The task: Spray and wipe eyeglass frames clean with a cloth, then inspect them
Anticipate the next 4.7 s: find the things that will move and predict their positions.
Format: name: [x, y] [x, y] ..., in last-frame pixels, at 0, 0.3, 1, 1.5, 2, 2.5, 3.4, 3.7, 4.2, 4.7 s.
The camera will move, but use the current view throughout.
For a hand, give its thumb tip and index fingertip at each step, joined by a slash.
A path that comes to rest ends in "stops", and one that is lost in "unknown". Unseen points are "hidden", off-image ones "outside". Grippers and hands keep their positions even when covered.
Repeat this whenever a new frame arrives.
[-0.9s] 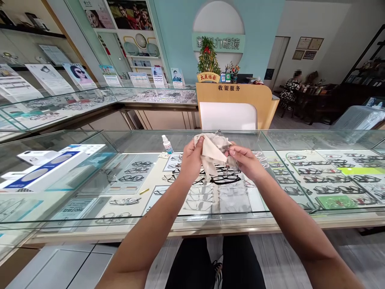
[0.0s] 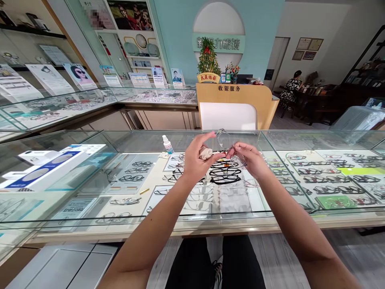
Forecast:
clear-framed eyeglasses: [223, 142] [221, 146] [218, 141] [217, 132] [203, 66] [210, 74] [216, 79] [211, 80] [210, 78] [214, 82]
beige cleaning cloth: [206, 153] [209, 154] [196, 148] [194, 142] [161, 85] [163, 92] [171, 97] [164, 95] [166, 92] [170, 97]
left hand: [226, 154]/[214, 136] [227, 156]/[217, 134] [217, 145]/[199, 132] [214, 136]/[195, 127] [200, 77]/[167, 61] [201, 88]/[179, 70] [203, 92]/[186, 79] [199, 90]/[181, 82] [199, 88]/[177, 73] [200, 91]/[181, 77]
right hand: [234, 146]/[232, 156] [231, 150]/[233, 160] [242, 143]/[241, 137] [233, 140]/[234, 128] [228, 85]/[235, 64] [236, 95]/[239, 74] [235, 92]/[247, 80] [232, 93]/[241, 81] [229, 94]/[239, 83] [232, 94]/[243, 87]

